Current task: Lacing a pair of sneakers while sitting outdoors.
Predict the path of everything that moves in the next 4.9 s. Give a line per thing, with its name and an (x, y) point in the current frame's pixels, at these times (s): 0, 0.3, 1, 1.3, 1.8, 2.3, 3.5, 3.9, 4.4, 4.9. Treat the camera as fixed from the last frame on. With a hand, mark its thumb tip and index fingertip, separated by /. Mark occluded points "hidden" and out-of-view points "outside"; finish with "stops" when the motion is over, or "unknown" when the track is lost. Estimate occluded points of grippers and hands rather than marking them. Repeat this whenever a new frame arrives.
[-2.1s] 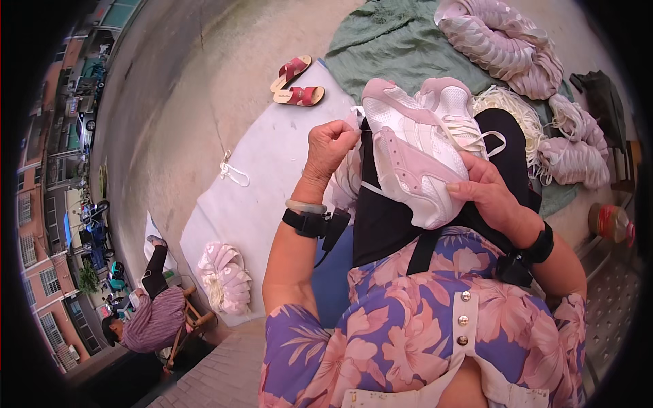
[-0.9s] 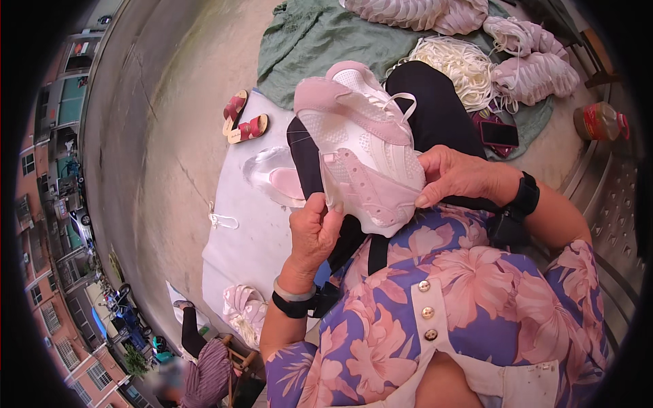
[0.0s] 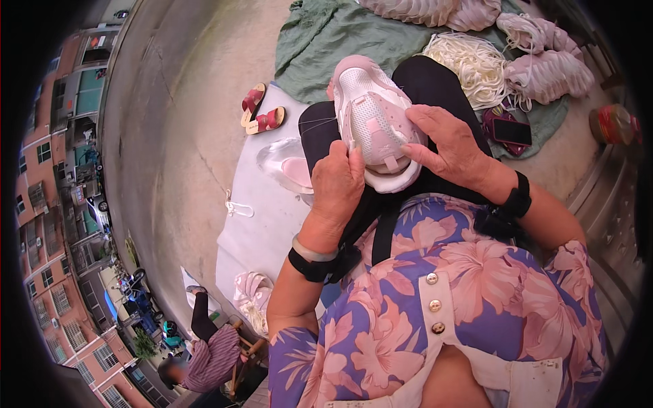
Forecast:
pink and white sneaker upper: (375, 128) (371, 121) (372, 116) (371, 123) (365, 131) (380, 115) (354, 95) (354, 95) (354, 95) (351, 99)
white flat shoelace: hidden hidden hidden hidden hidden (429, 53) (384, 115) (384, 106) (383, 123) (377, 125)
left hand: (358, 149)/(348, 159) (359, 143)/(344, 129) (372, 156)/(347, 127) (363, 169)/(340, 135) (361, 192)/(333, 148) (361, 160)/(342, 119) (377, 118)/(375, 112) (353, 126)/(353, 129) (371, 136)/(367, 136) (370, 129)/(369, 126)
right hand: (411, 145)/(411, 116) (403, 140)/(399, 114) (409, 146)/(400, 124) (450, 70)/(446, 68) (458, 98)/(457, 96) (438, 62)/(436, 59) (392, 123)/(383, 110) (475, 52)/(473, 58) (405, 121)/(395, 95) (388, 130)/(375, 102)

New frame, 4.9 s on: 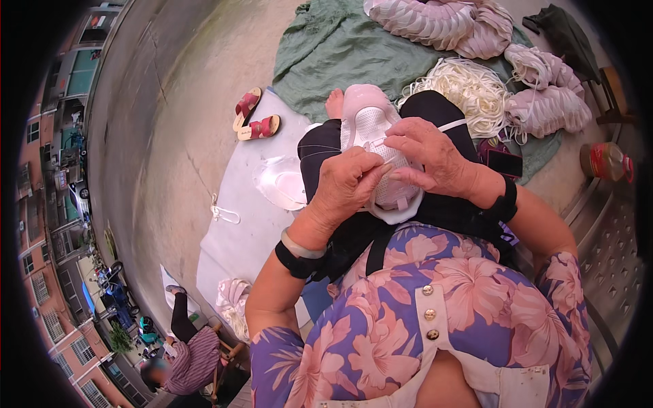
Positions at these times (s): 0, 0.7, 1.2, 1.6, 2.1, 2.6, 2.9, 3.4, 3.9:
white flat shoelace: (389, 163) (383, 143) (380, 138) (379, 137) (376, 138) (381, 139) (380, 139) (380, 138) (368, 141)
left hand: (381, 166)/(380, 163) (379, 150)/(374, 146) (374, 144)/(365, 143) (373, 143)/(366, 141) (373, 145)/(365, 144) (375, 152)/(369, 143) (375, 150)/(370, 142) (378, 141)/(371, 140) (243, 191)/(246, 198)
right hand: (399, 169)/(391, 141) (402, 145)/(397, 141) (397, 135)/(395, 131) (396, 134)/(396, 131) (391, 138)/(391, 134) (398, 133)/(396, 128) (390, 133)/(392, 130) (386, 141)/(387, 136) (436, 134)/(428, 124)

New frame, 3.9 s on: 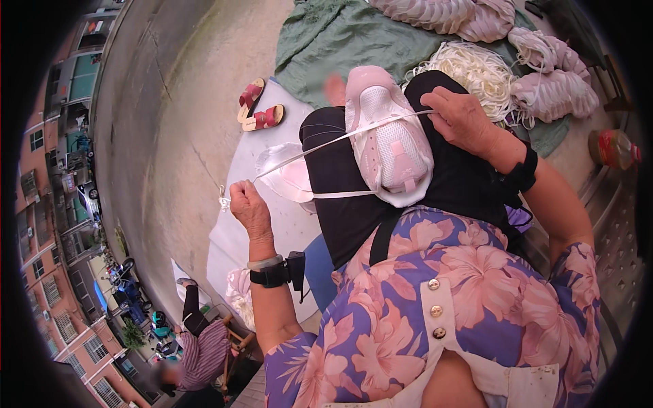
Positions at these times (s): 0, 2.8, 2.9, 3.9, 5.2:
white flat shoelace: (367, 126) (375, 115) (379, 115) (386, 114) (359, 116)
left hand: (247, 181)/(250, 189) (121, 173)/(124, 183) (154, 169)/(155, 181) (391, 140)/(392, 130) (359, 121)/(360, 122)
right hand: (437, 116)/(428, 106) (586, 79)/(586, 79) (570, 84)/(572, 87) (399, 106)/(399, 107) (392, 151)/(380, 121)

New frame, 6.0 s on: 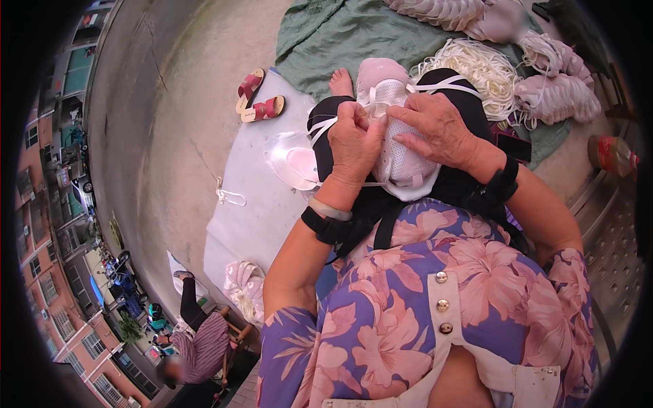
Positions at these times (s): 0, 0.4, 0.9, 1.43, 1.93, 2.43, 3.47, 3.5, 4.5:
pink and white sneaker upper: (396, 131) (394, 131) (391, 130) (389, 128) (389, 121) (396, 122) (383, 128) (383, 128) (375, 129)
white flat shoelace: (377, 110) (372, 104) (369, 105) (367, 108) (373, 105) (398, 117) (391, 118) stops
left hand: (382, 122)/(367, 116) (389, 145)/(375, 106) (372, 136)/(369, 125) (364, 135)/(376, 120) (369, 126)/(377, 117) (380, 136)/(374, 124) (372, 123)/(367, 122) stops
right hand: (404, 139)/(391, 114) (399, 126)/(388, 111) (388, 129)/(381, 109) (385, 127)/(377, 113) (387, 122)/(384, 116) (530, 191)/(533, 187) (425, 152)/(427, 143) (424, 152)/(426, 143) (422, 153)/(427, 149)

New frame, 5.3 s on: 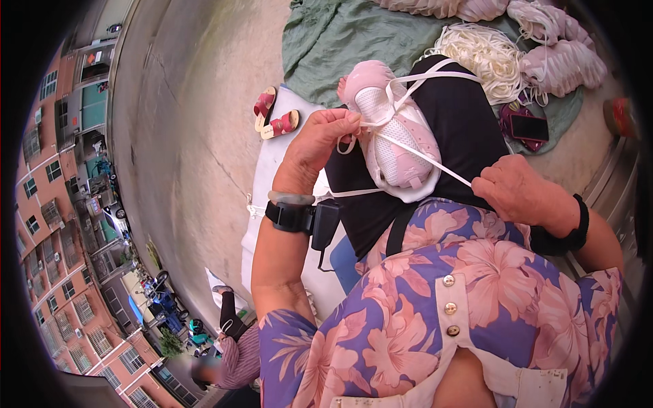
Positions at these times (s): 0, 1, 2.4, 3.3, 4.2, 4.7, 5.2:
white flat shoelace: (382, 124) (389, 126) (398, 125) (398, 127) (398, 125) (400, 126) (395, 124)
left hand: (357, 117)/(364, 128) (378, 117)/(375, 128) (386, 132)/(382, 132) (380, 128)/(378, 130) (385, 122)/(383, 123) (384, 121)/(381, 123) (382, 123)/(373, 118)
right hand: (489, 198)/(488, 193) (554, 242)/(555, 240) (555, 233)/(558, 232) (559, 240)/(562, 238) (557, 239)/(560, 236) (563, 262)/(565, 258) (530, 171)/(528, 162)

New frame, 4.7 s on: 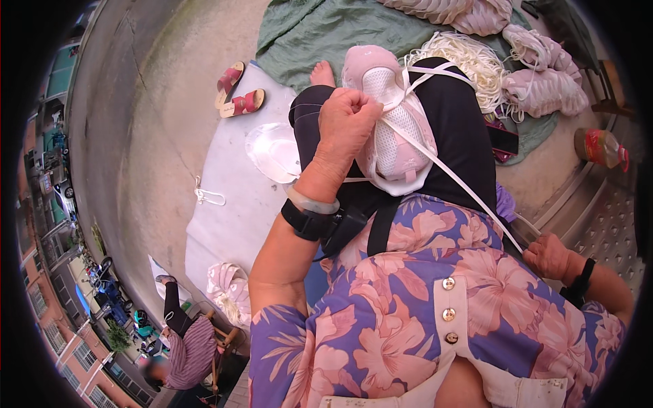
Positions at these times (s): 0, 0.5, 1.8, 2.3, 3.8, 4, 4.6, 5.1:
white flat shoelace: (389, 116) (389, 112) (394, 104) (398, 100) (369, 113) (375, 112) (391, 113) (395, 117)
left hand: (377, 107)/(373, 110) (375, 109)/(366, 103) (383, 103)/(368, 92) (392, 109)/(386, 111) (238, 230)/(236, 236) (203, 200)/(213, 202) (116, 299)/(132, 296) (169, 296)/(182, 299)
right hand: (531, 266)/(534, 262) (514, 179)/(514, 170) (411, 110)/(400, 94) (410, 110)/(398, 91) (422, 68)/(420, 59) (403, 72)/(405, 68) (416, 83)/(411, 86) (407, 63)/(395, 81)

